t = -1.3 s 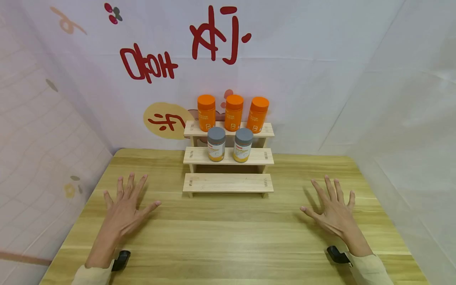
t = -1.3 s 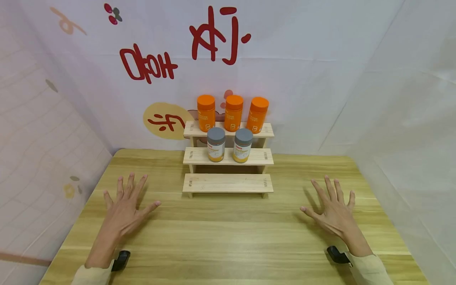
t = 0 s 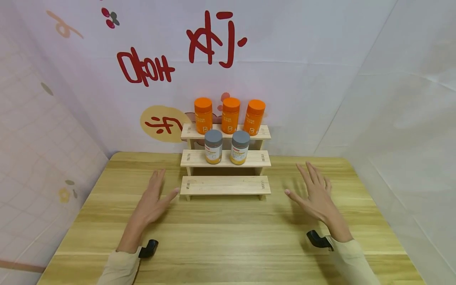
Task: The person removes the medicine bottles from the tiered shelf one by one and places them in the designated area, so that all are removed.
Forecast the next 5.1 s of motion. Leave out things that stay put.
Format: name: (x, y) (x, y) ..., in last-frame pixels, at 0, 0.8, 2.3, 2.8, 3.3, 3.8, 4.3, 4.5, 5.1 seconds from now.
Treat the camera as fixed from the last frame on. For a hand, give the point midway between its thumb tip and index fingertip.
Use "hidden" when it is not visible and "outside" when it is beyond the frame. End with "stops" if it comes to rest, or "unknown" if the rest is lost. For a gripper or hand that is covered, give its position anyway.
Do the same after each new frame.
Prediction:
orange medicine bottle: (254, 117) (254, 117) (254, 117) (254, 117) (254, 117) (254, 117) (254, 118) (255, 118) (264, 118)
left hand: (168, 178) (179, 175) (184, 181) stops

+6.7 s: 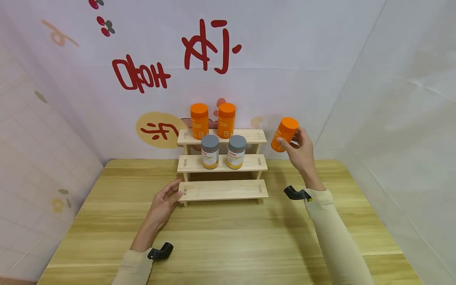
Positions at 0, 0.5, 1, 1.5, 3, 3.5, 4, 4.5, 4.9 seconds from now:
orange medicine bottle: (284, 135) (288, 143) (289, 150) (287, 156) (285, 163) stops
right hand: (284, 132) (287, 140) (288, 148) (289, 155) (289, 161) (294, 156) (295, 151) (292, 146) (284, 142)

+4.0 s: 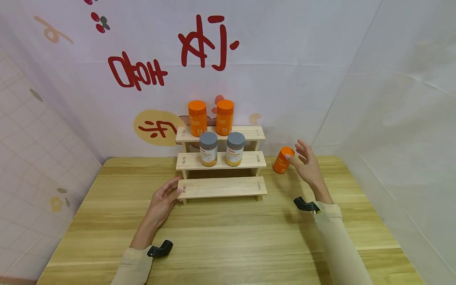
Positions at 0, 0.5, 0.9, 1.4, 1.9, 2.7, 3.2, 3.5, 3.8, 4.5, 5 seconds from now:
orange medicine bottle: (224, 117) (224, 117) (224, 117) (224, 117) (224, 117) (224, 117) (224, 117) (225, 119) (225, 118) (230, 119) (238, 121)
right hand: (293, 147) (291, 143) (282, 139) (268, 135) (257, 128) (239, 118) (229, 114) (224, 112) (223, 112) (229, 113) (238, 115)

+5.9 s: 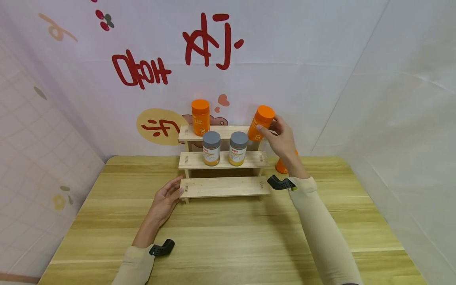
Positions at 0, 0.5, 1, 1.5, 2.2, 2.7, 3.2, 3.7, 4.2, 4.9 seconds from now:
orange medicine bottle: (261, 123) (273, 127) (286, 130) (297, 134) (311, 140) (314, 148) (311, 155) (308, 159) stops
right hand: (262, 119) (274, 124) (287, 127) (299, 130) (315, 135) (319, 143) (316, 150) (311, 155) stops

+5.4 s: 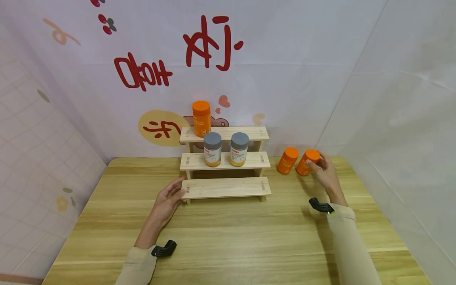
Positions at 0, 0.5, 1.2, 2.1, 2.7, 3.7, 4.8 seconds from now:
right hand: (316, 155) (317, 149) (315, 144) (293, 140) (273, 134) (246, 124) (222, 114)

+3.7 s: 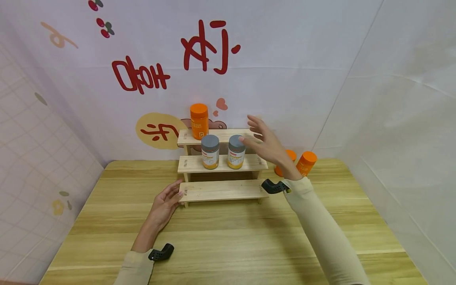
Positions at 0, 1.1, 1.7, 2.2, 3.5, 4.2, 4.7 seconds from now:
orange medicine bottle: (199, 121) (199, 121) (199, 121) (200, 122) (211, 115) (224, 113) (236, 114)
right hand: (244, 127) (219, 116) (207, 113) (198, 116) (211, 108) (224, 107) (236, 108)

